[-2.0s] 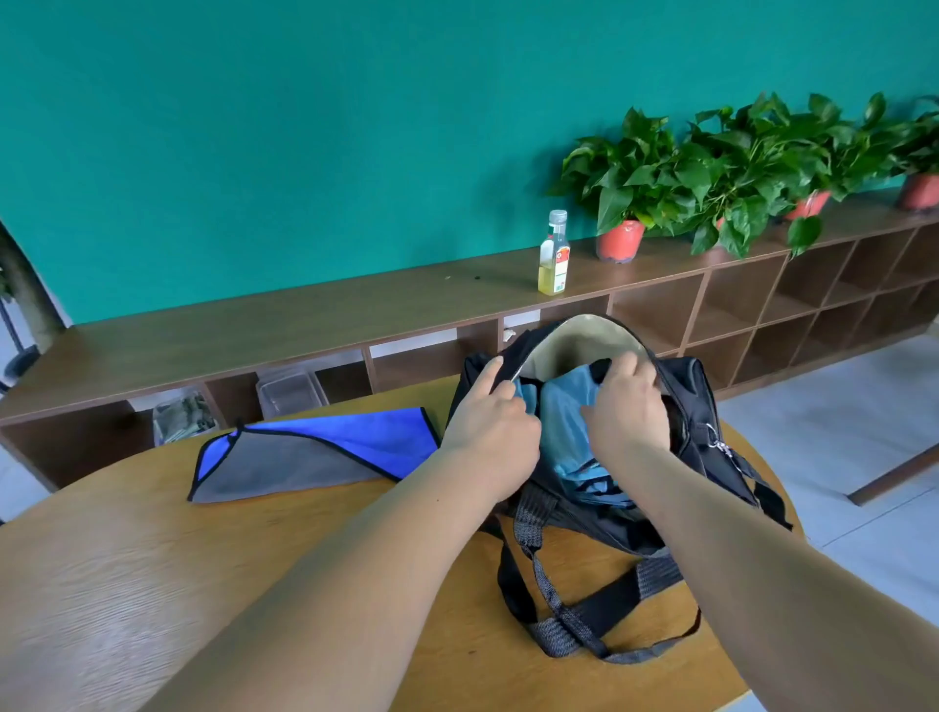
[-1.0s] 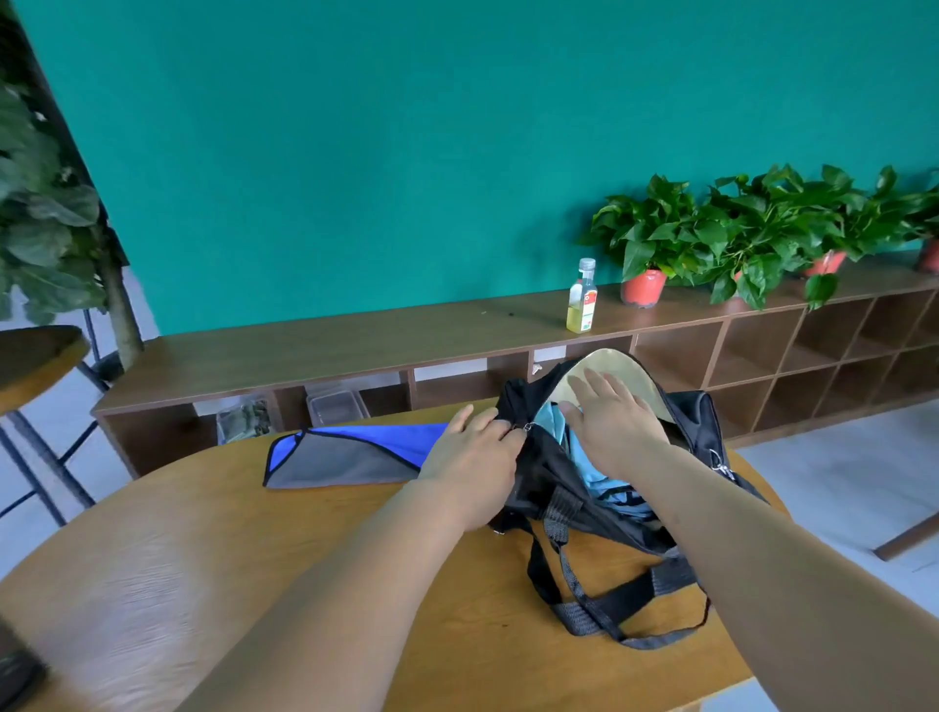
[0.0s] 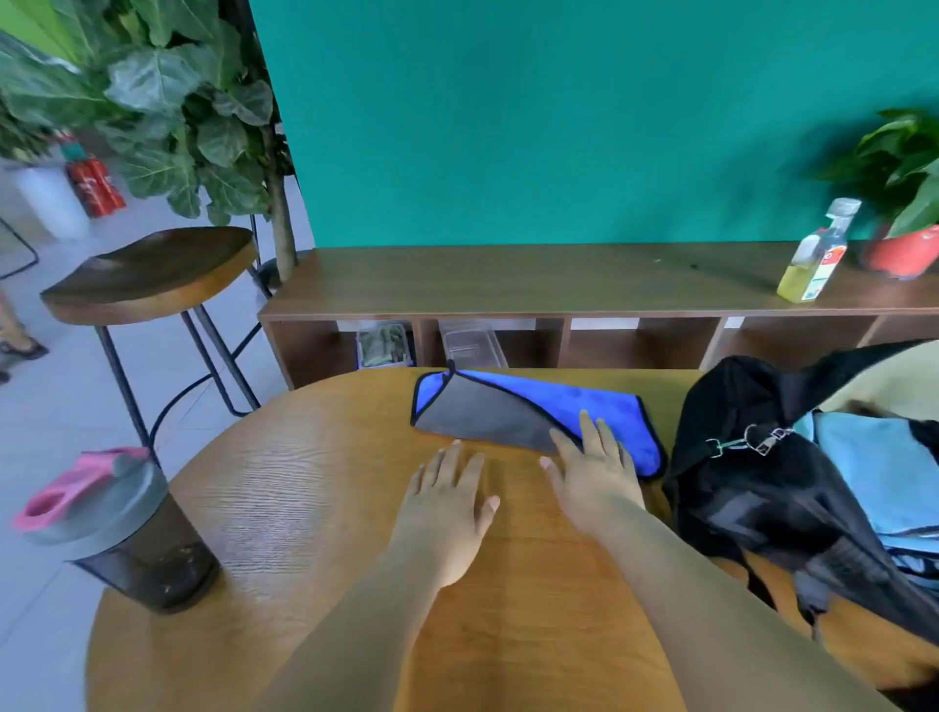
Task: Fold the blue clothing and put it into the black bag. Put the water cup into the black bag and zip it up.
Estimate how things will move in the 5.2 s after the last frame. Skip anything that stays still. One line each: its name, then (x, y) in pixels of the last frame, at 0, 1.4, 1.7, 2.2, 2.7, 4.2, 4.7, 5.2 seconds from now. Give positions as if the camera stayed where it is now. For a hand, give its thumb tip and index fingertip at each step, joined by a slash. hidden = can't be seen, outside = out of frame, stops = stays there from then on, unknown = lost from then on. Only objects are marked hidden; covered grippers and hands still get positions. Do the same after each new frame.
blue and gray towel: (531, 415) (485, 555) (487, 463) (506, 326) (487, 582) (503, 645) (501, 645) (492, 641)
left hand: (495, 490)/(476, 445) (349, 616)/(367, 566) (317, 380)/(333, 375) (303, 277)/(319, 250) (333, 677)/(349, 636) (318, 627)/(328, 584) (458, 684)/(436, 602) outside/(552, 651)
right hand: (547, 453)/(558, 425) (646, 590)/(627, 572) (678, 357)/(653, 342) (720, 248)/(694, 235) (654, 672)/(625, 638) (690, 615)/(666, 580) (669, 602)/(673, 549) (638, 624)/(655, 607)

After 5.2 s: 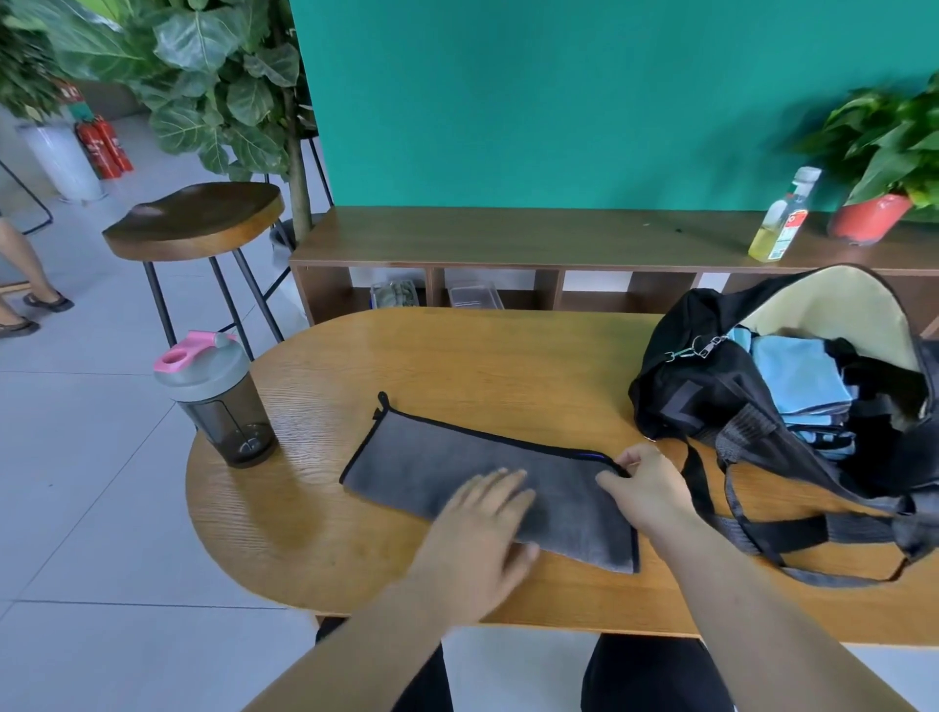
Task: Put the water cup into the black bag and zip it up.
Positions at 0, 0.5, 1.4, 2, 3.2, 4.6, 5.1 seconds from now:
blue and gray towel: (491, 482) (486, 477) (473, 525) (460, 508) (458, 497) (483, 507) (574, 489)
left hand: (537, 538)/(535, 479) (562, 550)/(566, 508) (421, 504)/(439, 523) (427, 500)/(405, 458) (421, 507)/(425, 496) (445, 494)/(427, 508) (564, 466)/(530, 446)
right hand: (601, 474)/(614, 463) (610, 480)/(599, 456) (511, 491)/(503, 486) (501, 484)/(488, 461) (491, 511)/(493, 475) (513, 490)/(520, 482) (596, 476)/(605, 472)

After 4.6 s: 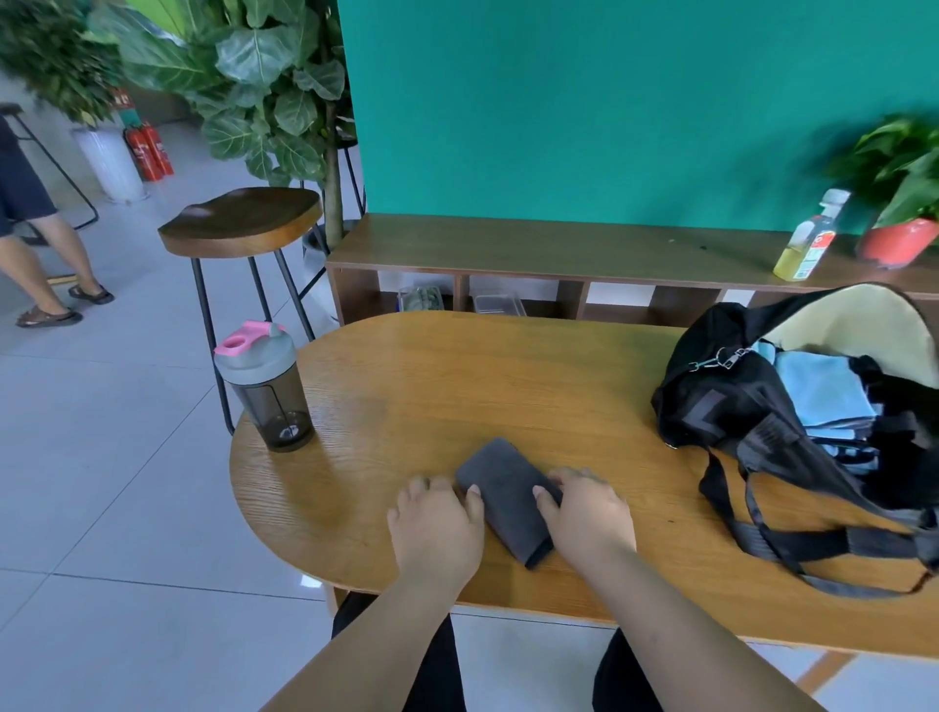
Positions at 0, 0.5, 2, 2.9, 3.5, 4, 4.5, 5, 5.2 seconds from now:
black duffel bag: (810, 411) (810, 411) (829, 417) (733, 428) (585, 411) (565, 411) stops
blue and gray towel: (509, 499) (601, 484) (824, 362) (757, 382) hidden hidden hidden hidden hidden
shaker bottle with pink and gray lid: (267, 388) (267, 388) (267, 388) (267, 388) (267, 388) (267, 388) (293, 386) (352, 352) (390, 315)
left hand: (474, 485)/(455, 497) (592, 461)/(559, 441) (757, 379)/(787, 367) (641, 369)/(643, 346) (461, 365)/(464, 345) (332, 348)/(331, 309) (292, 376)/(213, 317) (337, 358)/(277, 292) (364, 323)/(291, 268)
right hand: (539, 485)/(545, 479) (622, 473)/(629, 472) (793, 380)/(811, 357) (865, 419)/(880, 407) (711, 371)/(716, 379) (534, 305)/(527, 316) (314, 367)/(300, 318) (293, 352)/(320, 275) (324, 292)/(363, 234)

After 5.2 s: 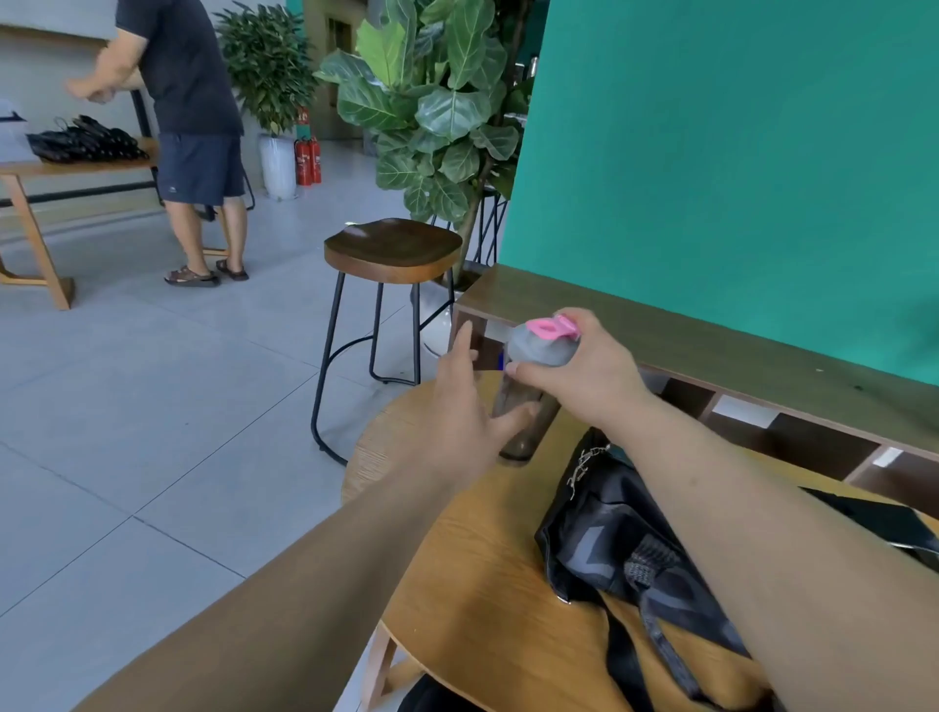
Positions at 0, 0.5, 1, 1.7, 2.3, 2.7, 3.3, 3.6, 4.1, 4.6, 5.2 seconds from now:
black duffel bag: (704, 565) (703, 569) (712, 557) (735, 559) (735, 568) (746, 573) (761, 569) (765, 566) (787, 574) (771, 569) (774, 579)
shaker bottle with pink and gray lid: (533, 386) (624, 399) (628, 386) (617, 423) (612, 435) (595, 428) (601, 441) (603, 434) (616, 439) (631, 444) (633, 439)
left hand: (533, 402)/(476, 329) (599, 481)/(569, 484) (588, 485)/(566, 485) (552, 449)/(555, 445) (612, 483)/(570, 450) (614, 464)/(572, 421) (628, 476)/(588, 411) (626, 448)/(589, 406) (624, 416)/(574, 386) (611, 470)/(626, 430) (648, 462)/(641, 454)
right hand: (510, 365)/(554, 314) (608, 369)/(659, 326) (645, 345)/(703, 353) (592, 400)/(656, 379) (639, 444)/(680, 420) (655, 453)/(663, 452) (664, 425)/(693, 433) (660, 473)/(678, 492) (675, 470)/(683, 451) (658, 484)/(646, 455) (668, 460)/(660, 452)

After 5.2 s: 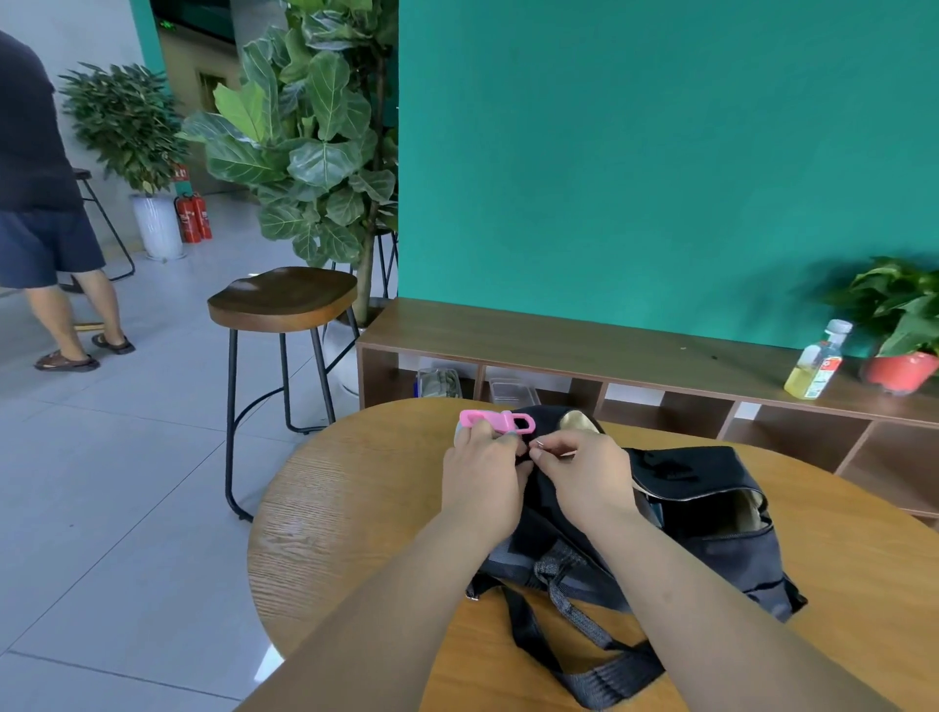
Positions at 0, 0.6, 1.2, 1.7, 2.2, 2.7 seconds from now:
black duffel bag: (624, 529) (609, 526) (634, 537) (655, 531) (643, 532) (526, 441)
left hand: (523, 454)/(519, 449) (474, 447)/(467, 447) (580, 449)/(568, 446) (578, 451)/(570, 441) (549, 434)/(543, 435) (438, 354)/(433, 359)
right hand: (538, 449)/(531, 444) (630, 441)/(626, 444) (712, 458)/(706, 460) (815, 477)/(812, 476) (761, 468)/(752, 461) (622, 364)/(616, 363)

